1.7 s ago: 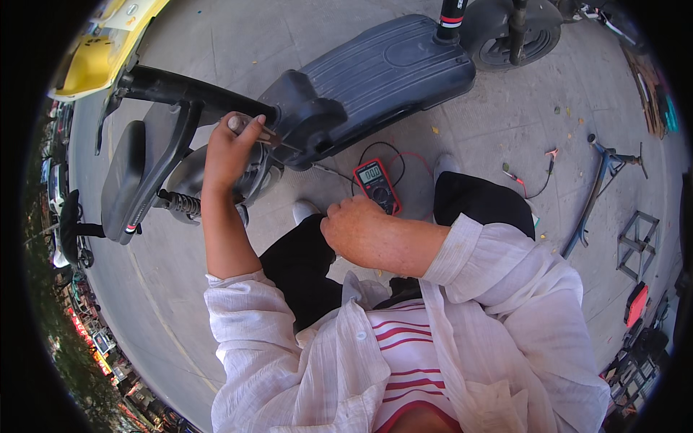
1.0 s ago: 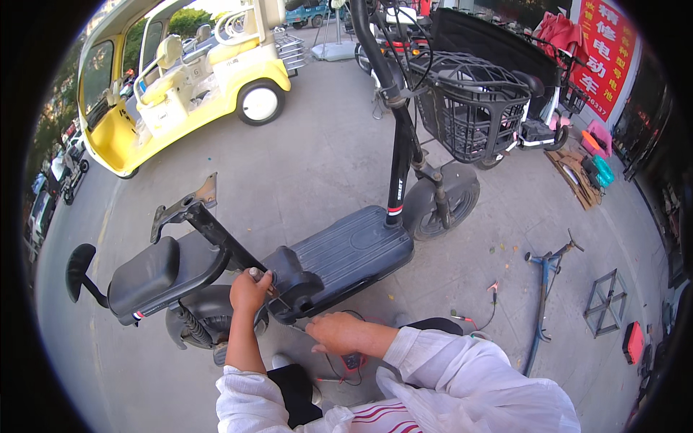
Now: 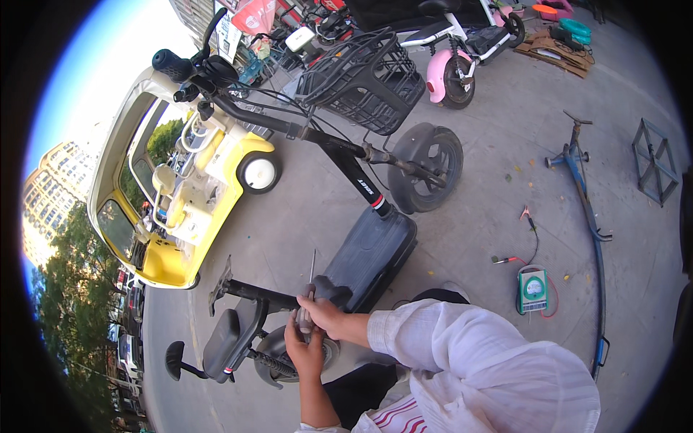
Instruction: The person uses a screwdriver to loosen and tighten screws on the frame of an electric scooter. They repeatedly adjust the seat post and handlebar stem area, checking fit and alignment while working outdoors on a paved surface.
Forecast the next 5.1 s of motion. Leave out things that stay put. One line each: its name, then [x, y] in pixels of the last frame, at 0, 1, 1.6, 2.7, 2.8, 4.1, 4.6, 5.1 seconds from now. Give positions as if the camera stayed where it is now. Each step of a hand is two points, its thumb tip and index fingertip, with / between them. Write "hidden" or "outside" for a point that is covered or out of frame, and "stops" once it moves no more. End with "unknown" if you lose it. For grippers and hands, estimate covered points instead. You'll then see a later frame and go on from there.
screwdriver with brown and beige handle: [309, 291] [334, 247] [345, 220] [392, 197] [396, 196] [375, 206] [373, 202] [383, 199]
left hand: [314, 327]/[296, 314] [304, 273]/[309, 270] [290, 279]/[291, 273] [290, 280]/[292, 274] [291, 279]/[293, 273] [292, 275]/[294, 269] [286, 276]/[289, 271] [283, 277]/[285, 272]
right hand: [298, 296]/[299, 310] [330, 258]/[332, 268] [348, 227]/[358, 222] [386, 186]/[398, 179] [390, 184]/[402, 178] [371, 204]/[369, 193] [372, 197]/[362, 192] [379, 187]/[375, 177]

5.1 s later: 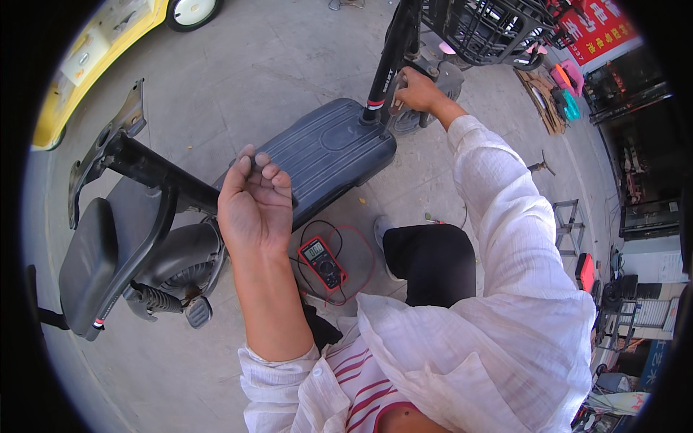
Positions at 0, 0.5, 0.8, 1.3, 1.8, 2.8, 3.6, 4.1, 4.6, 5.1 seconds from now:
screwdriver with brown and beige handle: [394, 106] [383, 107] [381, 106] [385, 108] [393, 105] [410, 106] [401, 101] [408, 102] [395, 96] [393, 108]
small dark screw: [253, 162] [250, 163] [251, 162] [252, 162] [252, 162] [268, 152] [270, 163] [269, 164] [272, 161] [268, 172]
left hand: [243, 159]/[251, 149] [241, 159]/[249, 149] [243, 161]/[248, 150] [243, 159]/[250, 150] [242, 158]/[250, 150] [262, 149]/[267, 141] [262, 160]/[267, 156] [260, 160]/[266, 156] [263, 158]/[270, 153] [259, 168]/[266, 162]
right hand: [402, 92]/[399, 79] [383, 96]/[376, 90] [382, 92]/[370, 86] [379, 92]/[378, 86] [389, 92]/[387, 86] [407, 87]/[421, 89] [400, 91]/[408, 88] [409, 87]/[418, 85] [391, 101]/[396, 90] [390, 103]/[404, 94]

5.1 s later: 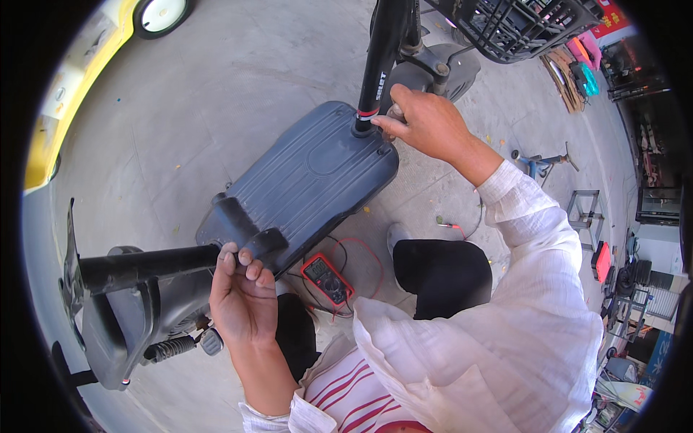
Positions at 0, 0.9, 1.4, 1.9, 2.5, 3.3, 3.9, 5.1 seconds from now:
screwdriver with brown and beige handle: [390, 128] [388, 116] [392, 110] [399, 110] [402, 113] [398, 109] [399, 111] [389, 115]
small dark screw: [236, 258] [187, 260] [181, 264] [182, 262] hidden hidden hidden hidden
left hand: [225, 255]/[231, 245] [178, 262]/[182, 249] [171, 265]/[174, 251] [171, 264]/[175, 250] [184, 254]/[188, 242] [182, 258]/[184, 246] [174, 267]/[175, 255] [173, 271]/[178, 258]
right hand: [385, 121]/[404, 106] [377, 98]/[392, 84] [383, 94]/[400, 85] [383, 94]/[407, 90] [389, 95]/[409, 88] [386, 94]/[403, 81] [393, 92]/[402, 81] [376, 96]/[402, 84]

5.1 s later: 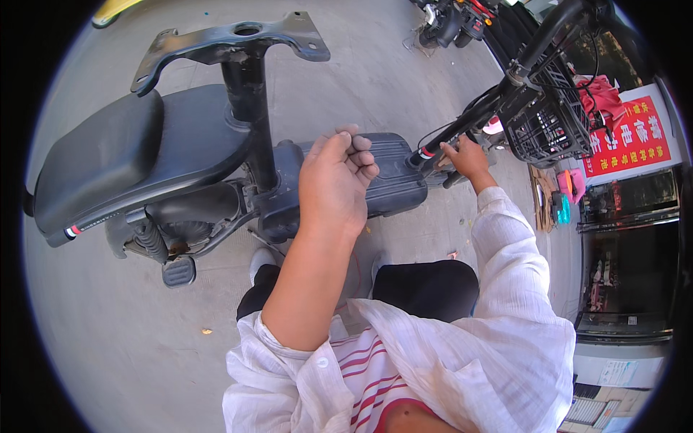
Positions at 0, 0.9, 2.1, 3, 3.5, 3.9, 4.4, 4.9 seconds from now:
left hand: [346, 134]/[357, 130] [348, 133]/[356, 128] [364, 138]/[371, 130] unknown

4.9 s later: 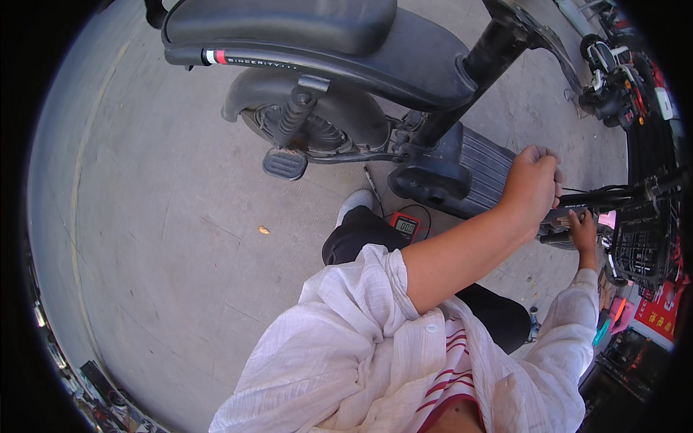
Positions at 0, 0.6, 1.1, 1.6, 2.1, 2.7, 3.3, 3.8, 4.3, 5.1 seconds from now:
left hand: [551, 162]/[558, 162] [548, 161]/[555, 160] [551, 164]/[557, 162] [554, 166]/[559, 164] [546, 158]/[551, 159] [539, 154]/[544, 154] [539, 158]/[543, 158] [542, 160]/[546, 161] stops

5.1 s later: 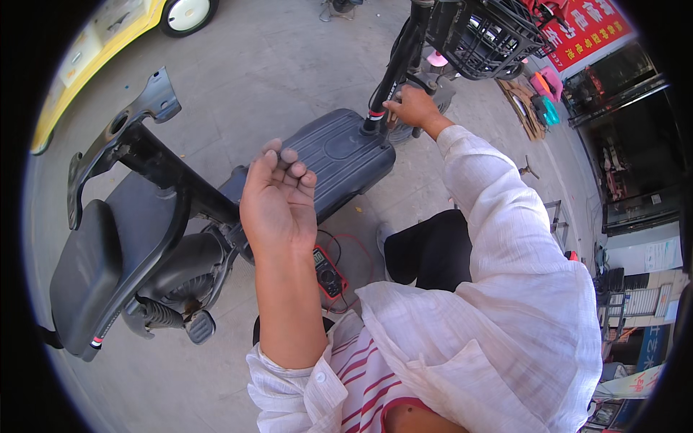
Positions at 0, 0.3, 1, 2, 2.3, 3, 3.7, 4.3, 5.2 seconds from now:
screwdriver with brown and beige handle: [392, 114] [398, 114] [392, 117] [414, 119] [420, 114] [439, 137] [430, 130] [406, 118] [402, 121]
small dark screw: [278, 156] [277, 158] [273, 164] [267, 172] [277, 169] [304, 139] [295, 144] [278, 120] [299, 119]
right hand: [387, 106]/[403, 99] [391, 107]/[401, 98] [387, 103]/[402, 104] [461, 113]/[438, 125] [465, 114]/[445, 120] [450, 123]/[446, 132] [434, 124]/[434, 122] [416, 88]/[408, 98] [404, 94]/[400, 107]

